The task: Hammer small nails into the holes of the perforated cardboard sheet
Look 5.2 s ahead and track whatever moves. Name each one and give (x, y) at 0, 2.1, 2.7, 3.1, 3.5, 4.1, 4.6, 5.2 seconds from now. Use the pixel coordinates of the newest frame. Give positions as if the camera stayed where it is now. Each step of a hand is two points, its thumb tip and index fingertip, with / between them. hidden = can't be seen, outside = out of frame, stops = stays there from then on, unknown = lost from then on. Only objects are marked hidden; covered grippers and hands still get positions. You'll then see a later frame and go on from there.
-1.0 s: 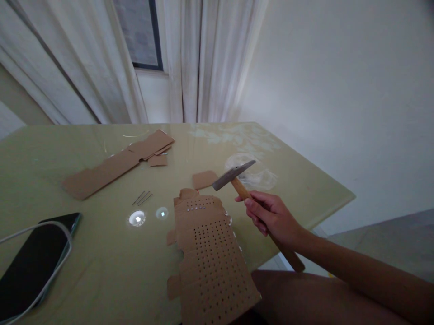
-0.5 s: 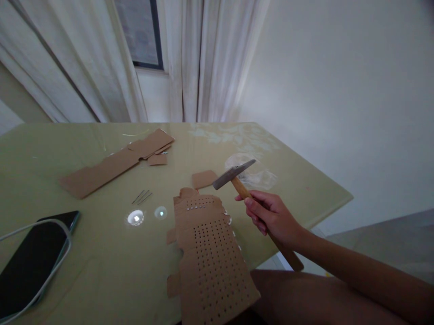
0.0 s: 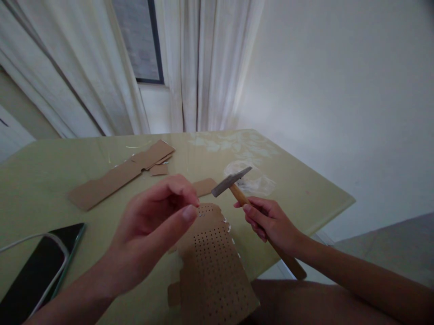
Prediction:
small metal nail: hidden (144, 196) (168, 168) (212, 191) (208, 204) (208, 205) stops
left hand: (194, 208)/(193, 205) (141, 199)/(135, 203) (164, 174)/(167, 168) (210, 192)/(208, 195) (208, 205)/(206, 208) (207, 209)/(204, 211) (208, 209)/(205, 211) (208, 212)/(205, 215)
right hand: (242, 204)/(235, 208) (243, 206)/(238, 211) (245, 205)/(238, 210) (243, 203)/(237, 209) (242, 203)/(237, 208) (243, 203)/(237, 209) (242, 204)/(237, 210) (248, 203)/(252, 217)

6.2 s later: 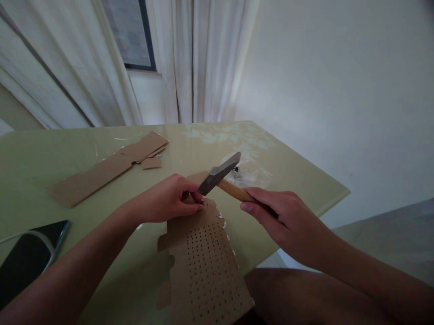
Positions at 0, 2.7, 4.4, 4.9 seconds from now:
hammer with wooden handle: (241, 194) (234, 202) (238, 197) (244, 191)
small metal nail: hidden hidden (151, 188) (188, 170)
right hand: (239, 203)/(241, 212) (235, 211)/(234, 216) (237, 204)/(249, 221) (243, 196)/(255, 214)

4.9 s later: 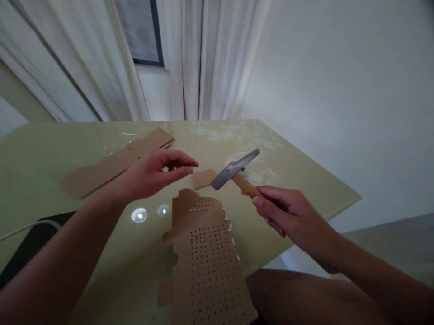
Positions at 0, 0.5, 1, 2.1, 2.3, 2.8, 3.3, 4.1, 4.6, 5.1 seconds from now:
hammer with wooden handle: (252, 191) (255, 189) (253, 191) (251, 199) (249, 201) stops
small metal nail: (195, 167) (212, 200) (213, 200) (212, 201) (211, 202) stops
left hand: (193, 171)/(194, 168) (213, 200)/(212, 201) (212, 202)/(212, 203) (210, 204)/(211, 206) (211, 203)/(210, 207) (210, 205)/(210, 208) (208, 205)/(208, 209) (210, 207)/(206, 209) stops
right hand: (251, 197)/(262, 215) (254, 195)/(262, 213) (252, 198)/(260, 215) (250, 207)/(253, 219) (249, 211)/(255, 224) (249, 211)/(257, 226) (248, 212)/(256, 225) (250, 208)/(257, 223) (249, 209)/(255, 222) (251, 209)/(249, 217)

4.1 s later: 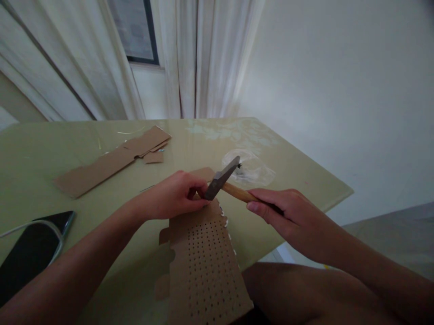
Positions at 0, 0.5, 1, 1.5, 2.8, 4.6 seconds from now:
hammer with wooden handle: (244, 196) (244, 194) (243, 197) (248, 192) (242, 196) (238, 205)
left hand: (206, 204)/(203, 206) (206, 204)/(203, 206) (207, 205)/(204, 207) (208, 205)/(206, 208) (207, 206)/(201, 208) (209, 223)/(213, 205)
right hand: (245, 203)/(252, 217) (245, 204)/(250, 217) (246, 204)/(245, 212) (250, 201)/(247, 207) (246, 205)/(243, 209) (240, 211)/(249, 224)

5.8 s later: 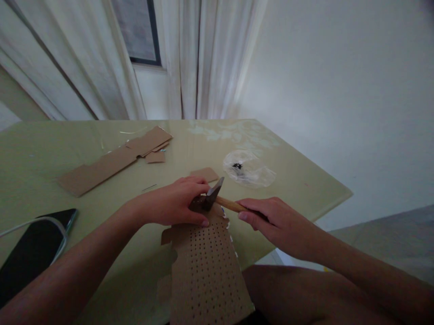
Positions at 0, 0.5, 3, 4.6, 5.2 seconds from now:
hammer with wooden handle: (236, 207) (236, 211) (353, 174) (306, 211) (306, 210)
small metal nail: (149, 188) (149, 188) (159, 177) (217, 194) (217, 196)
left hand: (208, 222)/(210, 207) (208, 223)/(212, 207) (155, 177)/(153, 179) (210, 198)/(218, 202) (211, 198)/(219, 202)
right hand: (237, 213)/(243, 225) (236, 218)/(244, 230) (333, 157)/(331, 192) (320, 205)/(321, 227) (317, 205)/(315, 228)

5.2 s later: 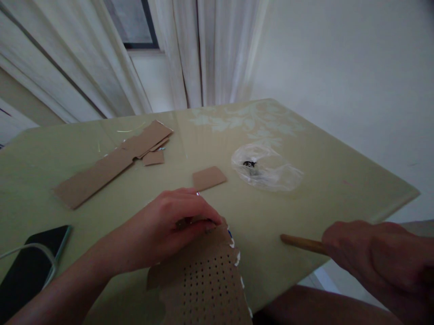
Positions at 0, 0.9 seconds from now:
hammer with wooden handle: (380, 259) (383, 249)
right hand: (428, 276)/(392, 284) (398, 251)/(368, 263)

